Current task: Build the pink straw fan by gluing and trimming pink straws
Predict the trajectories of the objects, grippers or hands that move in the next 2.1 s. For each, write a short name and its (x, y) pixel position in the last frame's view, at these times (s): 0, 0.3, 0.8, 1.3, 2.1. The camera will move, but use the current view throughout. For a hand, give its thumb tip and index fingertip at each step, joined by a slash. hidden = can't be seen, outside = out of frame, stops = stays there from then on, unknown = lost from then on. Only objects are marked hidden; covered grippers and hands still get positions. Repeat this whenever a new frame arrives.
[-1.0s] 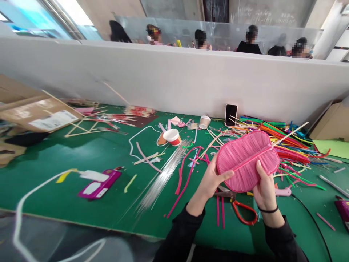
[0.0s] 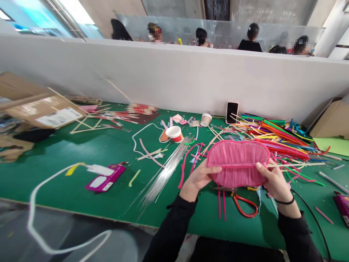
pink straw fan: (238, 165) (239, 169) (238, 169) (230, 168) (222, 179)
left hand: (223, 171)/(225, 157) (227, 170)/(228, 161) (225, 168)/(226, 159) (223, 161)/(226, 160) (216, 169)/(219, 167)
right hand: (256, 164)/(255, 163) (251, 168)/(250, 167) (251, 169)/(250, 168) (239, 191)/(229, 173) (255, 172)/(255, 161)

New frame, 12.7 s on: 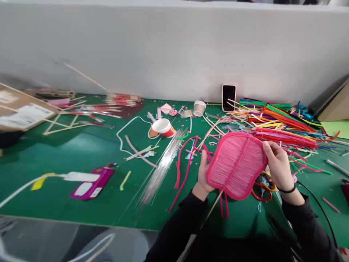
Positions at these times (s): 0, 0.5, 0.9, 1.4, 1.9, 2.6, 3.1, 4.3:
pink straw fan: (237, 165) (238, 166) (234, 177) (229, 177) (260, 163) (239, 158) (236, 160) (265, 170)
right hand: (263, 142)/(259, 146) (250, 172)/(248, 174) (255, 182)/(251, 178) (247, 201)/(246, 181) (264, 185)/(262, 172) outside outside/(314, 244) (279, 179)/(277, 166)

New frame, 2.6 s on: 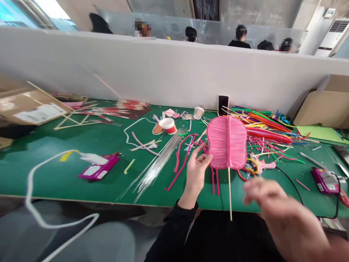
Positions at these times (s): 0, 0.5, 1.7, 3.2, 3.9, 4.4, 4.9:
pink straw fan: (227, 143) (225, 143) (246, 151) hidden (196, 132) (198, 133) (198, 134)
red and yellow scissors: (247, 167) (247, 167) hidden (245, 194) (232, 181) stops
left hand: (213, 155)/(205, 144) (212, 155)/(204, 144) (227, 168)/(220, 151) unknown
right hand: (288, 250)/(271, 222) (271, 189)/(264, 168) (256, 156)/(256, 151) (238, 194)/(242, 184) (233, 189)/(232, 169) (232, 189)/(231, 169) (232, 190)/(229, 169)

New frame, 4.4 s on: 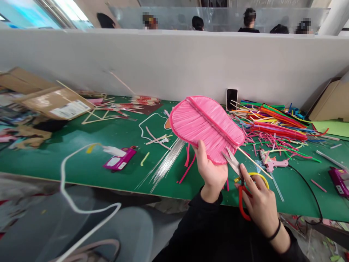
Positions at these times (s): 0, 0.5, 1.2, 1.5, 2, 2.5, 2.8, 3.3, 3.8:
pink straw fan: (207, 128) (207, 129) (188, 124) (187, 124) (191, 128) (192, 130) (193, 131) (194, 132) (183, 135)
red and yellow scissors: (243, 179) (241, 179) (250, 189) (248, 188) (247, 188) (247, 185) (250, 180) (253, 177) (251, 179)
left hand: (199, 140)/(200, 129) (199, 140)/(198, 129) (186, 143)/(174, 127) (188, 147)/(174, 132) (188, 146)/(175, 131) (188, 146)/(174, 134) (188, 146)/(172, 134) (189, 146)/(173, 136) (188, 154)/(165, 140)
right hand: (242, 186)/(242, 166) (242, 187)/(239, 166) (252, 196)/(248, 174) (251, 194)/(245, 172) (249, 193)/(244, 173) (253, 192)/(251, 170) (256, 186)/(253, 171) (259, 179)/(256, 169) (254, 182)/(252, 174)

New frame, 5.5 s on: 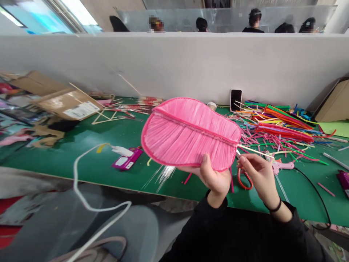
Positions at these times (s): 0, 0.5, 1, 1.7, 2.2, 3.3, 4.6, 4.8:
pink straw fan: (191, 134) (208, 159) (197, 136) (224, 132) (236, 161) (225, 144) (237, 148) (238, 150)
pink glue gun: (280, 165) (280, 165) (280, 165) (280, 165) (280, 165) (272, 165) (280, 137) (278, 137)
right hand: (241, 159)/(237, 160) (237, 150)/(236, 151) (248, 156)/(246, 166) (245, 157)/(245, 156) (266, 148)/(263, 144) (285, 170)/(273, 161) (270, 136)/(272, 143) (266, 138)/(271, 145)

